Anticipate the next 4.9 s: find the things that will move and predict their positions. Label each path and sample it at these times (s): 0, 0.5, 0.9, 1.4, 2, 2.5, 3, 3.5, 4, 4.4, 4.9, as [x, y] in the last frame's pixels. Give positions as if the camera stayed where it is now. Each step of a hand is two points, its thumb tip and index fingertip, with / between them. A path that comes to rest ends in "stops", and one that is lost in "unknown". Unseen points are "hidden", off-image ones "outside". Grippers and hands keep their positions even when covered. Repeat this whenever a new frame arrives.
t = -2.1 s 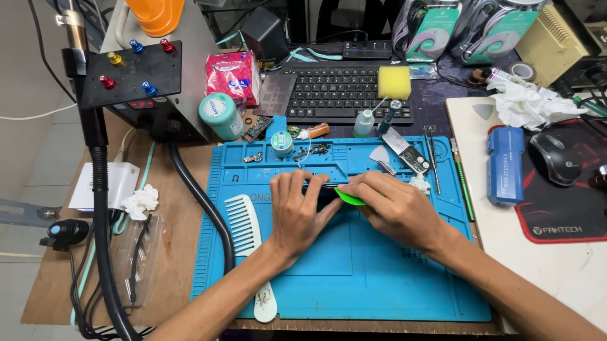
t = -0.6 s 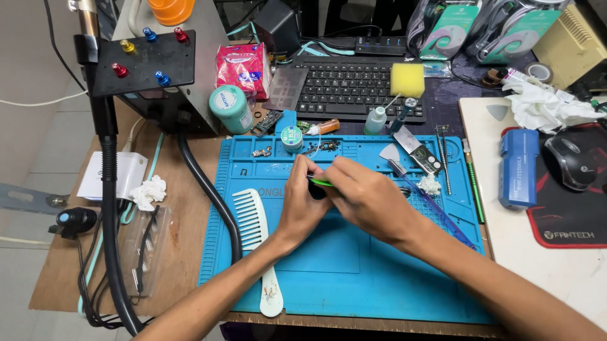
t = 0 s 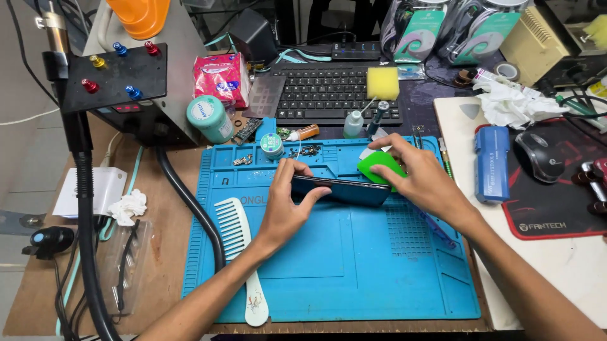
black smartphone body: [340, 192] [345, 195] [348, 195] [348, 197] [348, 195] [349, 194] [349, 195] [352, 197] [342, 196] [337, 196] [336, 196]
black phone back cover: [340, 183] [346, 187] [348, 187] [348, 188] [349, 187] [349, 187] [349, 188] [352, 191] [340, 190] stops
green plastic pry card: [379, 168] [366, 178] stops
thin metal pry blade with black label: [387, 142] [387, 142] [393, 148] [398, 153] [399, 152] [410, 134] [407, 145] [403, 181] [383, 208] [377, 220] [365, 233]
left hand: [329, 188]/[308, 179] [331, 191]/[315, 182] [331, 192]/[322, 183] [331, 193]/[322, 184] [331, 193]/[322, 183] [331, 192]/[323, 185] [332, 192]/[323, 182] [337, 197]/[328, 189] stops
right hand: [376, 171]/[371, 146] [411, 147]/[408, 140] [399, 170]/[399, 149] [405, 143]/[406, 147] [409, 141]/[404, 134] [425, 140]/[424, 127] [398, 156]/[399, 148] [366, 186]/[365, 175] [353, 196]/[353, 201] [352, 199]/[352, 203] [352, 206]/[348, 209]

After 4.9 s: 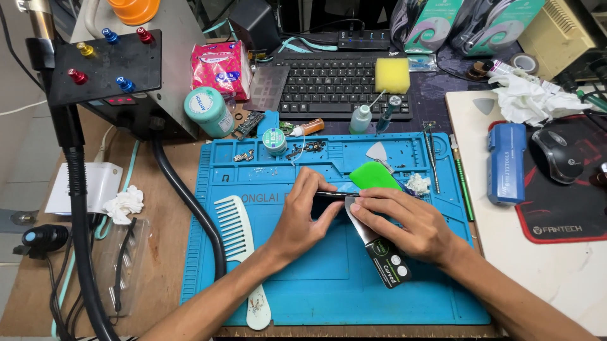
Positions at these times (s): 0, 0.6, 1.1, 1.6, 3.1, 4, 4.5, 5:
black smartphone body: [343, 198] [329, 198] [328, 198] [325, 198] [364, 199] stops
black phone back cover: [347, 193] [331, 193] [330, 192] [330, 192] [365, 189] stops
thin metal pry blade with black label: [378, 246] [370, 242] [373, 235] [356, 245] [404, 128] [397, 145] [397, 144] [403, 149]
right hand: [362, 211]/[357, 214] [343, 203]/[340, 209] [339, 202]/[338, 207] [341, 217]/[333, 213] [419, 159]/[421, 146] [420, 167]/[416, 155] [418, 167]/[417, 154] [438, 143]/[430, 130]

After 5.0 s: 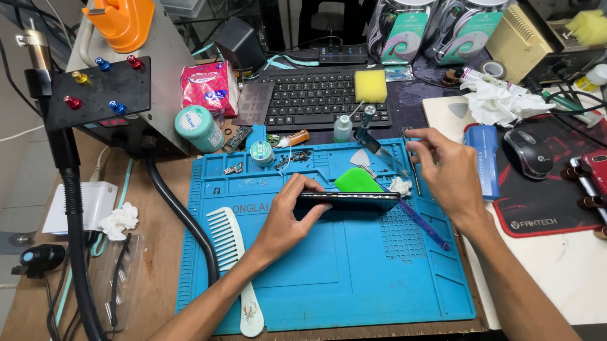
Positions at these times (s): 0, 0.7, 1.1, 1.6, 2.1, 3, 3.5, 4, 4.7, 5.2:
black smartphone body: [347, 202] [350, 202] [349, 202] [348, 204] [338, 187] [331, 168] [329, 176] [328, 177] [296, 169] [339, 192]
black phone back cover: [348, 192] [351, 193] [351, 193] [349, 189] [344, 181] [335, 166] [336, 174] [344, 169] [359, 154] [407, 128]
left hand: [327, 206]/[323, 194] [326, 204]/[323, 192] [326, 204]/[323, 193] [323, 202]/[323, 190] [336, 154]/[315, 138] [336, 184]/[308, 127] [331, 185]/[311, 132] [320, 181]/[313, 134] [286, 170]/[285, 129] [328, 188]/[317, 154]
right hand: [412, 146]/[405, 134] [401, 166]/[405, 163] [407, 165]/[406, 168] [415, 151]/[418, 161] [345, 209]/[331, 188] [335, 222]/[334, 165] [336, 222]/[334, 168] [350, 209]/[342, 165] [388, 175]/[371, 159] [418, 162]/[416, 139]

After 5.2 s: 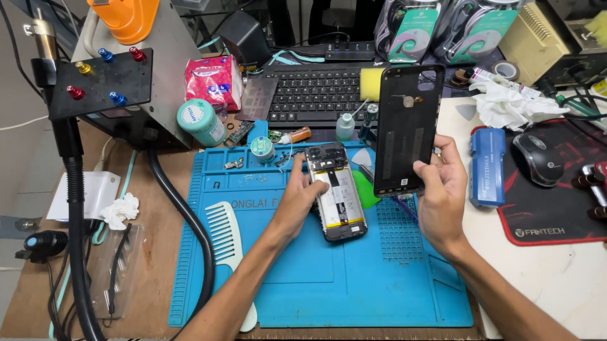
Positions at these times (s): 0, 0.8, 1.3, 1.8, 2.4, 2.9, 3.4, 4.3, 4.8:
black phone back cover: [408, 130] [321, 189] [297, 206] [299, 210] stops
thin metal pry blade with black label: [383, 150] [383, 150] [383, 150] [377, 144] [398, 145] [391, 145] [389, 145] [388, 159] [387, 153]
dark precision screwdriver with silver cap: [369, 120] [369, 120] [369, 120] [369, 120] [365, 122] [362, 123] [363, 127] [301, 136] [350, 134]
left hand: [327, 188]/[317, 153] [284, 143]/[288, 130] [270, 162]/[283, 156] [318, 146]/[322, 136] [369, 126]/[376, 104] [368, 126]/[373, 108] [382, 127]/[369, 127] [305, 129]/[304, 115] [350, 150]/[323, 88]
right hand: [420, 164]/[418, 141] [336, 218]/[337, 166] [370, 172]/[368, 156] [387, 156]/[380, 147] [409, 150]/[399, 143] [394, 157]/[393, 146] [376, 161]/[374, 147] [377, 157]/[375, 140] [341, 152]/[351, 130]

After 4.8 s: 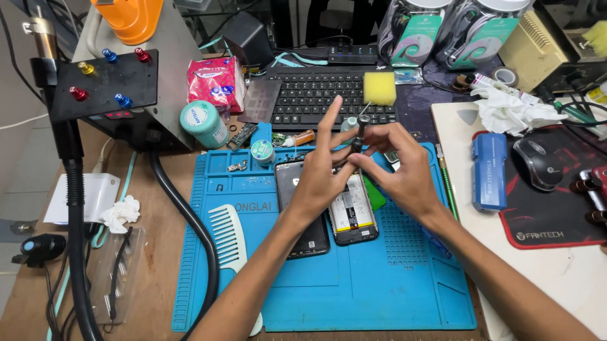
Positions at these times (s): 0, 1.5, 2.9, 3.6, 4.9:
dark precision screwdriver with silver cap: [358, 138] [369, 151] [369, 153] [372, 152] [380, 151]
left hand: [361, 155]/[336, 93] [329, 160]/[350, 121] [333, 166]/[355, 168] [330, 161]/[352, 167] [289, 189]/[288, 191]
right hand: [352, 157]/[362, 135] [371, 147]/[371, 143] [372, 150]/[380, 145] [376, 148]/[382, 142] [386, 159]/[379, 130]

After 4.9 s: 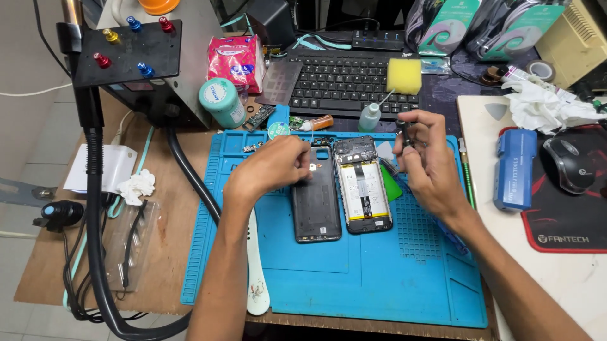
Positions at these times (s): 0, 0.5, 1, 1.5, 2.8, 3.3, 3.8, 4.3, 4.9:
black smartphone body: [363, 185] [363, 185] [363, 185] [367, 186] [362, 197] stops
green plastic pry card: [391, 185] [391, 185] [393, 185] [391, 189] [387, 197] [447, 161] [457, 150] stops
dark precision screwdriver with silver cap: [404, 139] [418, 175] [414, 170] [403, 175] [400, 175] [480, 144] [428, 125] [441, 126] [438, 126]
left hand: [305, 173]/[303, 175] [295, 170]/[299, 176] [332, 170]/[329, 171] [346, 171]/[344, 172] [367, 148]/[361, 150] [367, 148]/[356, 150] [374, 149]/[372, 151] [376, 153]/[377, 151] [368, 137]/[371, 137]
right hand: [410, 148]/[405, 117] [404, 190]/[421, 188] [407, 185]/[411, 185] [394, 181]/[394, 182] [378, 184]/[384, 191] [460, 157]/[477, 167] [424, 139]/[417, 122] [423, 132]/[427, 118] [421, 133]/[425, 121]

